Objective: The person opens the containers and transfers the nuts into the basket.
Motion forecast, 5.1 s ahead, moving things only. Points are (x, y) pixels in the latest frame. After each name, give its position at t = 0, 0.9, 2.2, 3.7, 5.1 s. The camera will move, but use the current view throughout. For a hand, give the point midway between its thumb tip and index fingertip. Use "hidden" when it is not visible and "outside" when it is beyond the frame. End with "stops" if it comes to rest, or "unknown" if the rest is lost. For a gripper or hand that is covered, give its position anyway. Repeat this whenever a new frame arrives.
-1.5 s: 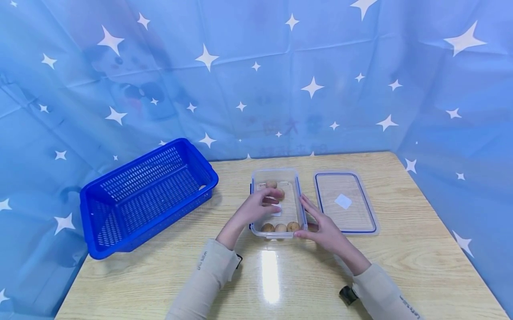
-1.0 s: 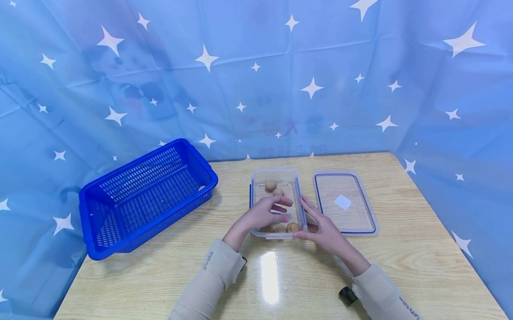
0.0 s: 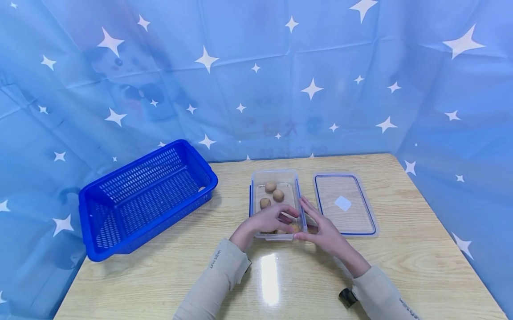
walnut: (294, 228) (294, 228) (294, 229) (281, 206) (197, 174)
left hand: (304, 223) (303, 227) (302, 230) (290, 204) (201, 172)

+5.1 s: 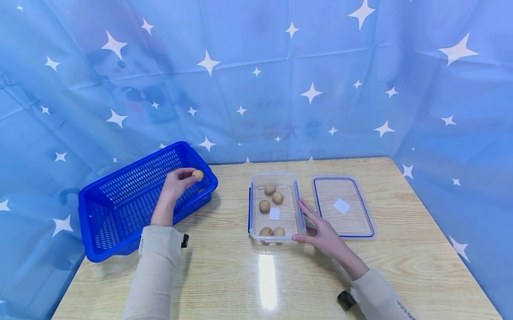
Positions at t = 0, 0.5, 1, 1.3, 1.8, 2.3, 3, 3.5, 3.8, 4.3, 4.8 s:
walnut: (197, 175) (204, 187) (205, 193) stops
left hand: (201, 173) (208, 185) (211, 191) (208, 190) (208, 185) (209, 176) (221, 167) (246, 174) (266, 182) (289, 190) (292, 197)

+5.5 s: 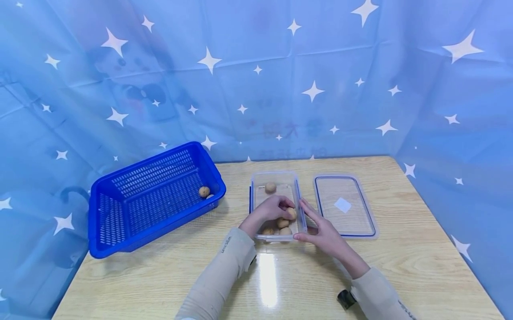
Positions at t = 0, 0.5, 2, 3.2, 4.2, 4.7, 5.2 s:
walnut: (291, 213) (290, 211) (199, 137) (205, 184) (208, 190) stops
left hand: (300, 212) (300, 211) (206, 136) (211, 184) (212, 182) (210, 170) (214, 158)

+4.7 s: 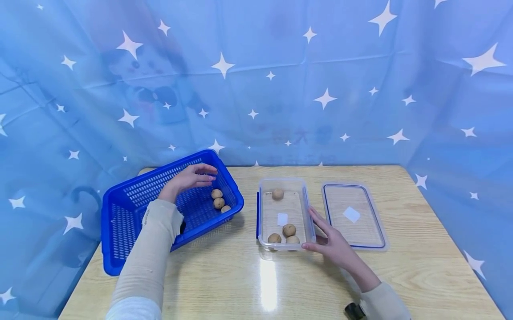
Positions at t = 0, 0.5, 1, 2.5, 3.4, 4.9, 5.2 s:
walnut: (277, 194) (277, 194) (277, 194) (277, 194) (277, 194) (279, 193) (291, 197)
left hand: (218, 174) (224, 162) (232, 158) (265, 157) (285, 175) (290, 189) (297, 196)

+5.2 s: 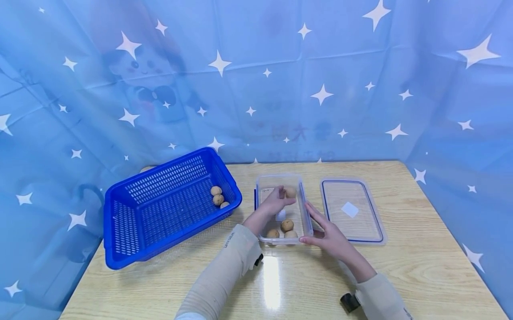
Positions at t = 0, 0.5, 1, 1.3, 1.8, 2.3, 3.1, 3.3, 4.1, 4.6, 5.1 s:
walnut: (289, 193) (293, 196) (295, 203) (295, 206) (296, 203) (294, 196) (288, 179) (286, 174) (262, 153) (232, 146) (209, 152)
left hand: (295, 192) (300, 198) (304, 204) (306, 207) (306, 204) (304, 196) (297, 179) (295, 175) (270, 153) (238, 146) (214, 151)

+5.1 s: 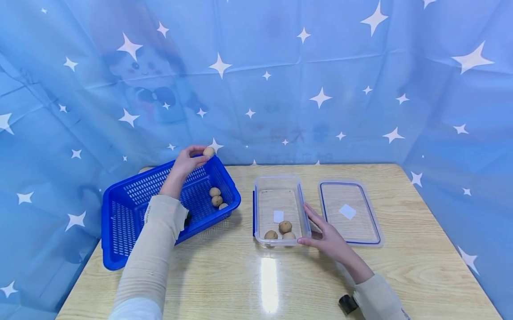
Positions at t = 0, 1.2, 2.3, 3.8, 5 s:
walnut: (208, 153) (211, 185) stops
left hand: (213, 152) (213, 184) (214, 166) (241, 151) (267, 173)

